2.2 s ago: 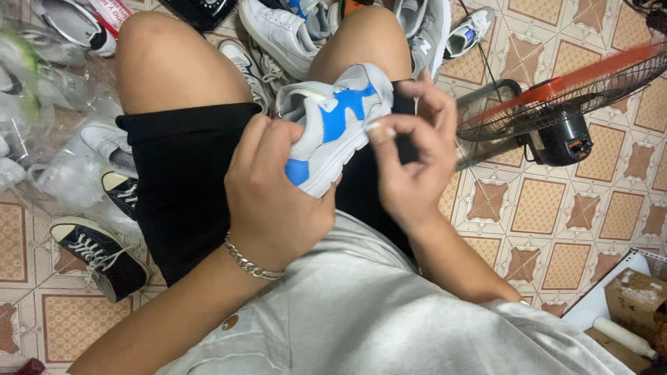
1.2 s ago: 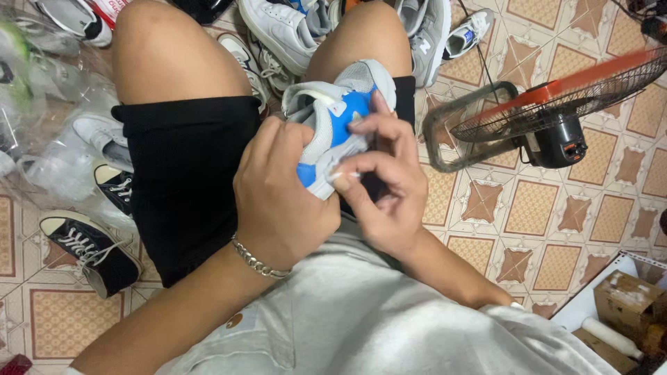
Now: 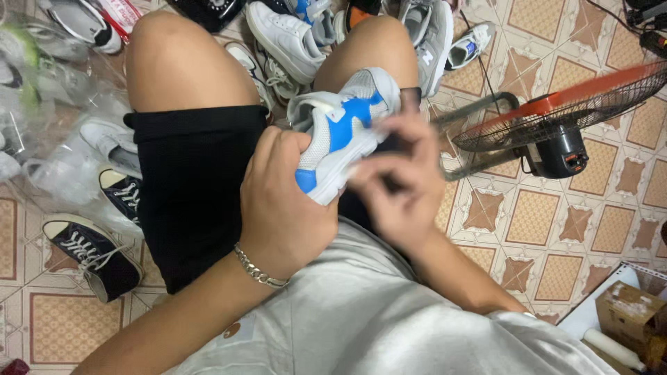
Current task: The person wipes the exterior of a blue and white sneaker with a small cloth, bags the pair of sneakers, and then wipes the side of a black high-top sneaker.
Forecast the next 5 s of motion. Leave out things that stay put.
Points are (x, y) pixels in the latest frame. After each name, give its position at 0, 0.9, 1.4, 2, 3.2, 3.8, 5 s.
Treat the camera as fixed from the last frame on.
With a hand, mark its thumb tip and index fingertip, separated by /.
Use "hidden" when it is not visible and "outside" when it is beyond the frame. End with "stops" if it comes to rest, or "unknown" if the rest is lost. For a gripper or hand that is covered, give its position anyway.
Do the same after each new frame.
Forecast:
blue and white sneaker: (340, 130) (342, 130) (342, 140) (346, 140) (357, 136) (357, 129) (347, 148)
small white cloth: (352, 171) (376, 138) (388, 136) (365, 190) (387, 167) (376, 192) (401, 155)
left hand: (330, 180)/(310, 156) (320, 182)/(314, 155) (342, 190)/(323, 110) (354, 195)/(335, 128) (367, 191)/(357, 126) (375, 182)/(347, 116) (370, 186)/(387, 92)
right hand: (352, 171)/(353, 174) (379, 136)/(379, 135) (388, 135)/(388, 131) (370, 189)/(365, 187) (390, 168)/(386, 163) (381, 193)/(376, 192) (399, 154)/(392, 150)

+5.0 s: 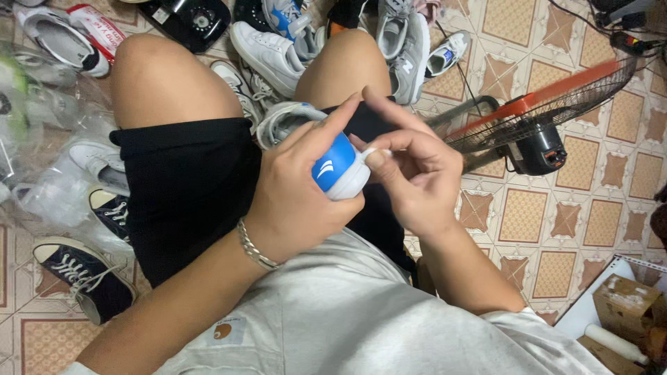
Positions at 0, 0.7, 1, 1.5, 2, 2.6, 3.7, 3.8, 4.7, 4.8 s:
blue and white sneaker: (323, 151) (321, 158) (324, 156) (342, 122) (345, 117) (342, 112) (337, 126) (345, 130) (356, 124) (334, 138)
small white cloth: (373, 154) (348, 182) (367, 156) (360, 148) (383, 114) (368, 132) (361, 142) (386, 120) (400, 105) (401, 98)
left hand: (349, 187)/(356, 96) (361, 184)/(344, 98) (359, 181)/(348, 96) (361, 113)/(360, 71) (359, 101)/(352, 63) (354, 97)/(342, 54) (364, 116)/(363, 85) (368, 119)/(360, 88) (365, 108)/(332, 123) (366, 85)/(333, 111)
right hand: (370, 153)/(365, 150) (350, 178)/(347, 179) (365, 154)/(363, 156) (365, 146)/(361, 142) (385, 113)/(380, 120) (370, 127)/(365, 131) (369, 130)/(369, 138) (386, 114)/(384, 121) (402, 107)/(399, 104) (403, 100)/(402, 98)

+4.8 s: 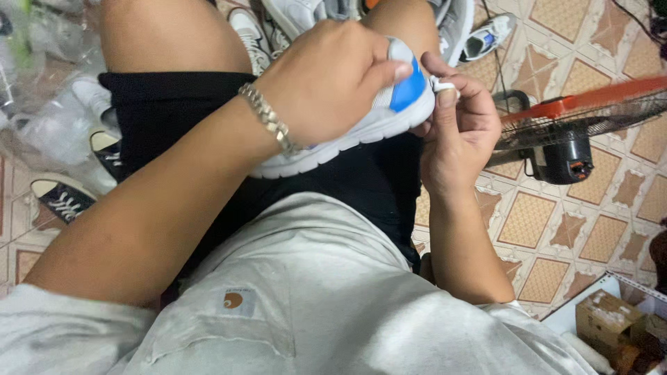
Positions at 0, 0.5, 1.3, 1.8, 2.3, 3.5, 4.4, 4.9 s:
blue and white sneaker: (360, 120) (293, 120) (312, 118) (334, 130) (328, 131) (321, 132) (339, 141) (335, 145)
small white cloth: (443, 86) (316, 116) (349, 135) (365, 178) (377, 172) (373, 188) (427, 149) (387, 177)
left hand: (407, 66)/(364, 90) (345, 44)/(296, 70) (310, 187)/(282, 145) (341, 183)/(326, 166) (354, 164)/(328, 190) (360, 180)/(346, 183) (386, 192)/(399, 124) (381, 173)/(388, 139)
right hand: (445, 90)/(444, 86) (321, 110)/(321, 112) (352, 134)/(348, 131) (369, 177)/(366, 179) (381, 171)/(375, 163) (373, 188)/(368, 182) (431, 152)/(428, 150) (391, 175)/(383, 173)

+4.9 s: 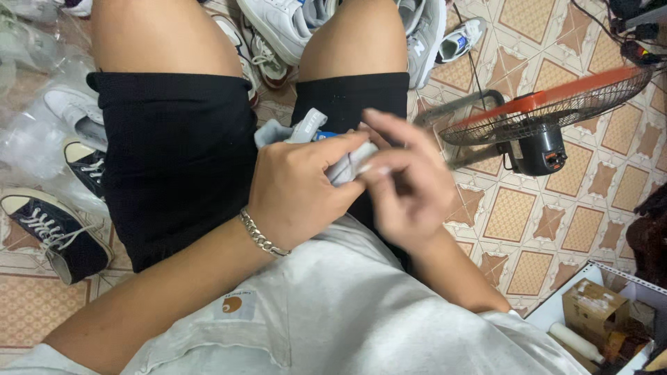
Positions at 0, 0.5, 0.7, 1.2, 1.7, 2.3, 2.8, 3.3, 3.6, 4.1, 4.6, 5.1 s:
blue and white sneaker: (318, 141) (310, 153) (309, 156) (326, 144) (236, 7) (238, 34) stops
blue and white sneaker: hidden hidden hidden outside outside outside outside outside (292, 79) (294, 85) (291, 90) (281, 79)
small white cloth: (370, 168) (368, 158) (370, 164) (415, 108) outside outside outside outside (422, 51) (376, 63) (380, 58) (339, 84)
left hand: (365, 166)/(370, 133) (351, 183)/(357, 105) (352, 187)/(357, 107) (324, 196)/(334, 115) (266, 39)/outside (340, 54)/(327, 26) outside outside (282, 83)/(243, 89) (285, 80)/(274, 80) (277, 80)/(234, 87) (258, 76)/(280, 62)
right hand: (374, 165)/(367, 165) (368, 155)/(366, 161) (366, 159)/(364, 165) (417, 110)/(419, 114) outside outside outside outside (426, 54)/(424, 52) (378, 59)/(373, 66) (384, 52)/(378, 62) (342, 85)/(340, 82)

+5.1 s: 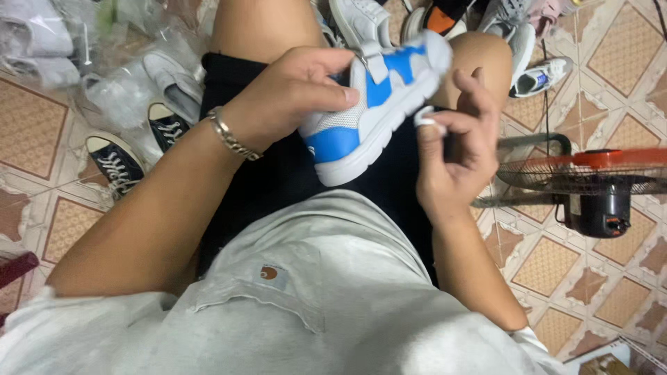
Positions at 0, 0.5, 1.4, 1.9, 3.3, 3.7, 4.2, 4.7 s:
blue and white sneaker: (375, 104) (346, 122) (345, 128) (351, 132) (428, 143) (397, 142) (373, 140) (456, 137)
small white cloth: (427, 119) (365, 178) (354, 189) (376, 172) (481, 158) (459, 136) (387, 153) (529, 137)
left hand: (359, 100)/(378, 88) (340, 120)/(343, 113) (341, 128)/(323, 123) (351, 128)/(336, 125) (470, 117)/(463, 100) (457, 104)/(448, 87) (446, 101)/(436, 84) (439, 234)/(483, 254)
right hand: (431, 121)/(427, 116) (363, 175)/(358, 173) (352, 186)/(350, 187) (373, 168)/(370, 170) (479, 155)/(472, 156) (460, 132)/(453, 134) (391, 147)/(394, 143) (532, 134)/(556, 118)

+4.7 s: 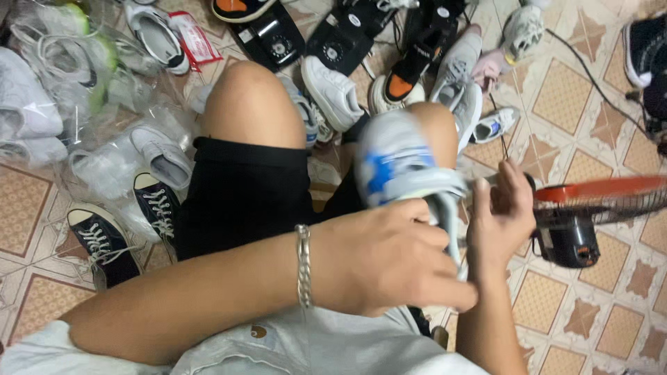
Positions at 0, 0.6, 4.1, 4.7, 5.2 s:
blue and white sneaker: (302, 109) (302, 109) hidden hidden (376, 228)
blue and white sneaker: (412, 193) (419, 57) hidden hidden (413, 145)
clear plastic bag: hidden hidden (232, 219) (235, 225) (191, 226)
left hand: (411, 280)/(451, 297) (350, 142)/(336, 128) (197, 177)/(180, 174) (240, 237)/(236, 233) (140, 215)/(149, 222)
right hand: (485, 180)/(502, 165) (403, 88)/(432, 56) unknown

